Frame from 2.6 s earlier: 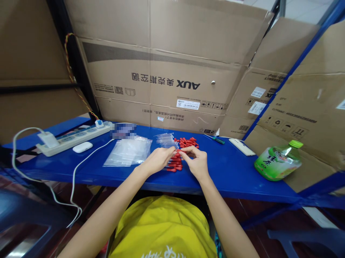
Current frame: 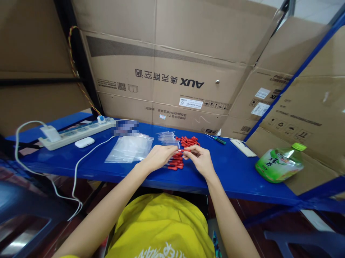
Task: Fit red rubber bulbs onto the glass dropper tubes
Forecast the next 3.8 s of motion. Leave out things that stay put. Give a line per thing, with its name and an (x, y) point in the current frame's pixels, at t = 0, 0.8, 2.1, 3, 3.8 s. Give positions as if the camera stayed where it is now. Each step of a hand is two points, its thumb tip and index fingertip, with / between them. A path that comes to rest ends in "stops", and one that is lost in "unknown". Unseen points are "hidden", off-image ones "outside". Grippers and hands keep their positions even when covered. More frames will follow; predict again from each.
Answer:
left hand: (176, 152)/(173, 157) (177, 151)/(175, 153) (177, 152)/(174, 156) (178, 150)/(178, 151) (178, 152)/(174, 157)

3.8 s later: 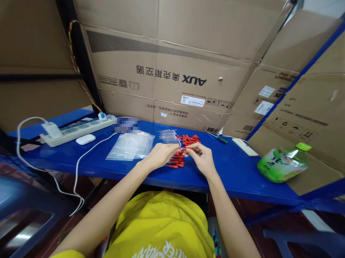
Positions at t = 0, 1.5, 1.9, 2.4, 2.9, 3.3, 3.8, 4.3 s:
clear glass dropper tube: (180, 148) (179, 150) (180, 147) (180, 148) (180, 149) (178, 149) (177, 147) (172, 150)
left hand: (179, 150)/(175, 155) (179, 151)/(175, 157) (180, 149)/(180, 151) (180, 149)/(176, 154) (179, 150)/(175, 156) (179, 151)/(175, 156) (178, 148)/(176, 150) (175, 145)/(174, 147)
right hand: (186, 149)/(187, 150) (185, 151)/(186, 152) (186, 149)/(187, 146) (186, 149)/(187, 149) (185, 149)/(186, 149) (184, 150)/(185, 150) (184, 148)/(184, 146) (179, 155)/(179, 154)

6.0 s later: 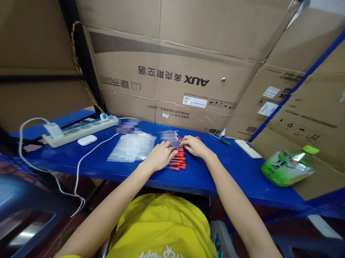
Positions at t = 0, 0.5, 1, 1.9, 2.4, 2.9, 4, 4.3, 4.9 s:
red rubber bulb: hidden hidden hidden hidden hidden hidden (185, 134) (194, 131) (187, 148)
clear glass dropper tube: hidden hidden hidden hidden hidden hidden (168, 137) (168, 138) (181, 145)
left hand: (177, 151)/(176, 151) (176, 150)/(175, 150) (176, 150)/(174, 151) (176, 149)/(175, 151) (175, 146)/(175, 139) (169, 141)/(172, 138) (170, 139)/(169, 142) (169, 139)/(169, 145) (180, 148)/(180, 151)
right hand: (184, 145)/(179, 148) (183, 146)/(179, 148) (184, 147)/(181, 148) (186, 148)/(184, 148) (185, 141)/(186, 140) (184, 136)/(180, 132) (187, 135)/(184, 134) (193, 132)/(195, 133) (188, 148)/(186, 151)

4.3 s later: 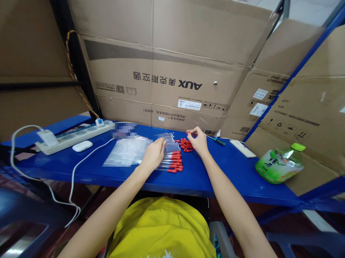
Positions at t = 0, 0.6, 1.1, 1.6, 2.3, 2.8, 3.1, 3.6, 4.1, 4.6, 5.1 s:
red rubber bulb: (189, 133) (183, 150) (180, 151) stops
clear glass dropper tube: (164, 141) (177, 147) (177, 149) stops
left hand: (165, 142)/(165, 148) (175, 151)/(176, 153) (176, 152)/(176, 155) (176, 152)/(176, 156) (176, 152)/(175, 158) (175, 156)/(173, 161) (177, 154)/(175, 158) (176, 151)/(175, 156) (177, 153)/(173, 158) (175, 155)/(172, 159) (174, 155)/(172, 159)
right hand: (188, 134)/(191, 135) (184, 150)/(182, 153) (179, 154)/(178, 155) (179, 152)/(179, 154) (180, 152)/(178, 154) (179, 157)/(178, 159) (180, 154)/(179, 157) (181, 152)/(180, 153) (181, 153)/(179, 154) stops

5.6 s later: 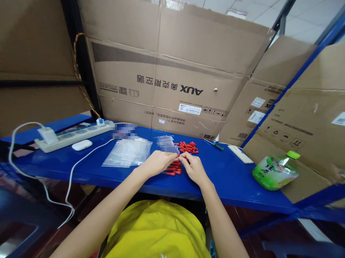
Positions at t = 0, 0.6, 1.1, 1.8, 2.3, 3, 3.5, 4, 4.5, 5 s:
left hand: (175, 160)/(173, 163) (177, 157)/(176, 159) (177, 155)/(176, 158) (176, 157)/(174, 161) (176, 157)/(175, 159) (175, 157)/(173, 159) (175, 157)/(178, 156) stops

